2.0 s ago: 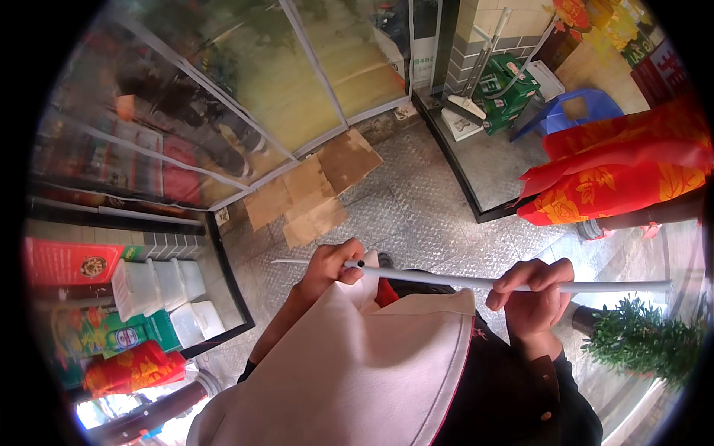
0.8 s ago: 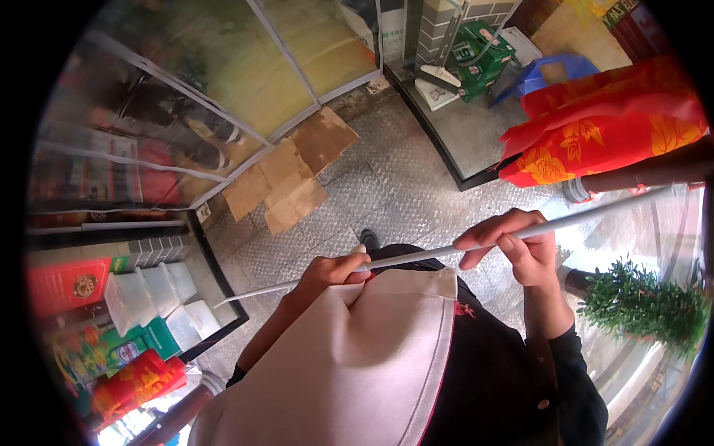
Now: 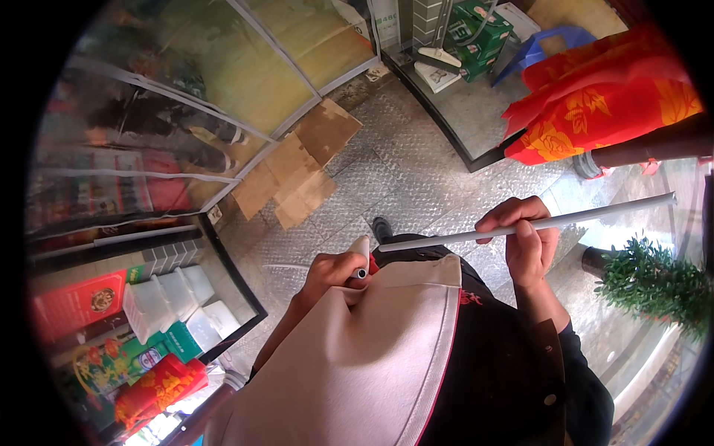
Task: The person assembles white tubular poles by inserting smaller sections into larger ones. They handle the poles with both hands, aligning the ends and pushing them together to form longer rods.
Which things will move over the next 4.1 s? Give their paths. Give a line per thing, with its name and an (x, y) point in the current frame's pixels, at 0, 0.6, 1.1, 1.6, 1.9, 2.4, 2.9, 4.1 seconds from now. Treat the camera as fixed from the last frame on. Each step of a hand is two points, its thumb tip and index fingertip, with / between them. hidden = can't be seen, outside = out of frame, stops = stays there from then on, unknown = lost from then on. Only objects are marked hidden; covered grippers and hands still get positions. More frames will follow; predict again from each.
white tubular pole: (306, 268) (339, 269) (340, 261) (297, 249) (290, 259) (290, 278) (293, 281) (296, 273)
white tubular pole: (524, 226) (527, 224) (534, 224) (508, 238) (517, 237) (511, 231) (491, 233) (492, 241)
left hand: (370, 276)/(362, 269) (354, 267)/(349, 257) (357, 260)/(351, 248) (368, 257)/(361, 250) (383, 263)/(370, 255) (385, 263)/(379, 252) (385, 258)/(372, 254) (393, 266)/(386, 230)
right hand: (520, 221)/(505, 220) (510, 222)/(493, 219) (519, 222)/(504, 217) (522, 233)/(517, 227) (520, 234)/(519, 231) (515, 226)/(503, 226) (501, 241)/(503, 235) (485, 249)/(490, 240)

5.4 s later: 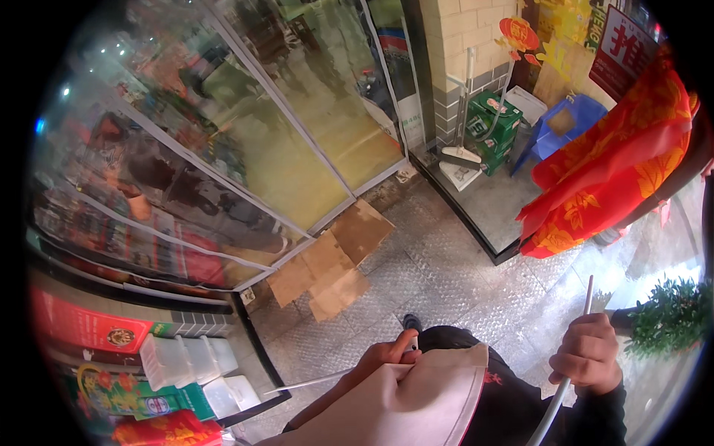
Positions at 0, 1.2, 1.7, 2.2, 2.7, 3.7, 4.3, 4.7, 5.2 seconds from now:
white tubular pole: (332, 377) (335, 377) (336, 377) (333, 375) (341, 371) (336, 361) (340, 369) (329, 372) (333, 372)
white tubular pole: (572, 362) (569, 371) (572, 369) (553, 350) (510, 334) (511, 333) (526, 330) (567, 363) (577, 363)
left hand: (420, 358)/(415, 338) (420, 362)/(415, 344) (422, 364)/(414, 348) (421, 360)/(412, 347) (420, 360)/(412, 341) (426, 364)/(409, 357) stops
right hand: (537, 381)/(554, 360) (536, 389)/(550, 370) (538, 388)/(551, 367) (527, 354)/(523, 338) (505, 343)/(500, 331) (501, 339)/(510, 335) (512, 346)/(509, 334) (543, 389)/(540, 383) (544, 379)/(557, 377)

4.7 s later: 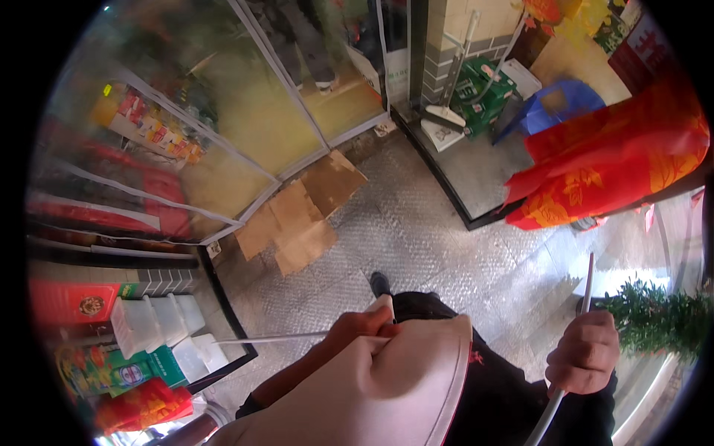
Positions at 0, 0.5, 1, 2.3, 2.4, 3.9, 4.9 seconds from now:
white tubular pole: (572, 351) (580, 352) (573, 341) (493, 301) (492, 301) (567, 363) (569, 353)
right hand: (544, 378)/(543, 372) (543, 365)/(558, 365) (545, 354)/(559, 364) (478, 312)/(478, 304) (478, 312)/(477, 304) (534, 372)/(549, 367) (542, 349)/(548, 366)

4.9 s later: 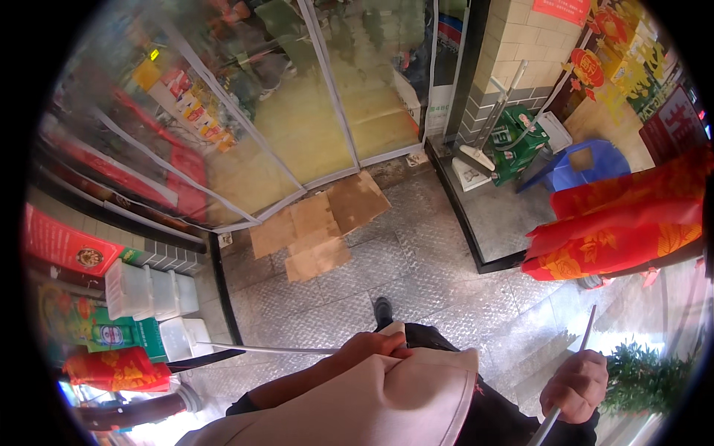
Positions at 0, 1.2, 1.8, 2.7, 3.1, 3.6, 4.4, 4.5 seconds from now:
white tubular pole: (299, 351) (318, 344) (316, 346) (310, 296) (311, 291) (306, 303) stops
white tubular pole: (569, 385) (513, 327) (511, 336) (467, 341) stops
left hand: (409, 351)/(398, 353) (408, 357)/(387, 352) (402, 364)/(387, 357) (370, 319)/(362, 316) (374, 320)/(367, 320) (375, 317)/(367, 313) (378, 329)/(373, 319) (380, 327)/(373, 319)
right hand: (546, 380)/(549, 394) (489, 341)/(488, 332) (481, 351)/(482, 345) (461, 344)/(461, 341) (459, 345)/(460, 342) stops

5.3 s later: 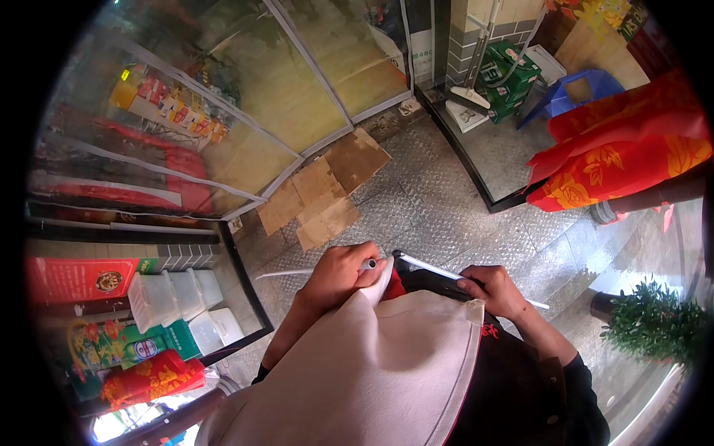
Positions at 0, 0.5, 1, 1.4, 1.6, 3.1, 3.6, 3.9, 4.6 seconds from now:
white tubular pole: (303, 272) (305, 267) (308, 276) (314, 288) (320, 293) (313, 311) (315, 313) (319, 318) (315, 333)
white tubular pole: (469, 281) (469, 280) (480, 285) (500, 281) (507, 284) (507, 295) (503, 286) (508, 288) (518, 300)
left hand: (384, 265)/(372, 263) (380, 272)/(373, 267) (400, 288)/(390, 274) (409, 299)/(397, 285) (413, 307)/(398, 296) (411, 319)/(397, 310) (412, 319)/(392, 314) (412, 322)/(392, 316) (415, 332)/(399, 325)

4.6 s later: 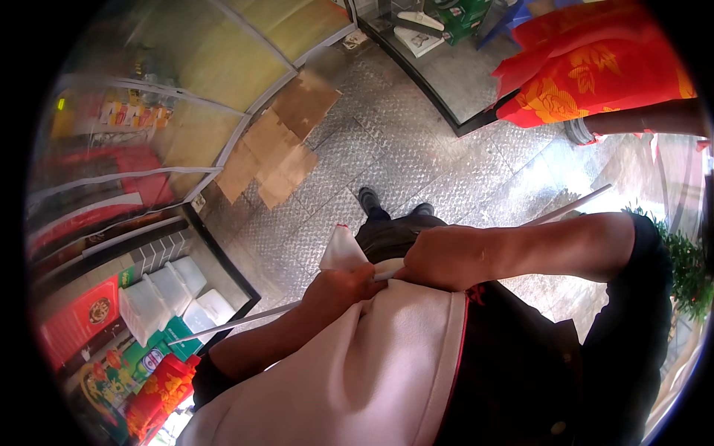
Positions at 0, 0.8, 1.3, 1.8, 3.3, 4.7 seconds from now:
white tubular pole: (271, 312) (234, 321) (220, 332) hidden hidden (256, 293)
white tubular pole: (502, 234) (492, 213) (483, 148) (483, 148) (530, 178) (472, 205)
left hand: (383, 288)/(363, 283) (378, 276)/(368, 271) (368, 267)/(353, 268) (380, 233)/(384, 230) (458, 174)/(451, 173) (289, 300)/(265, 287)
right hand: (419, 284)/(416, 280) (423, 249)/(421, 239) (437, 249)/(439, 250) (388, 242)/(379, 231) (503, 164)/(504, 165) (633, 198)/(623, 192)

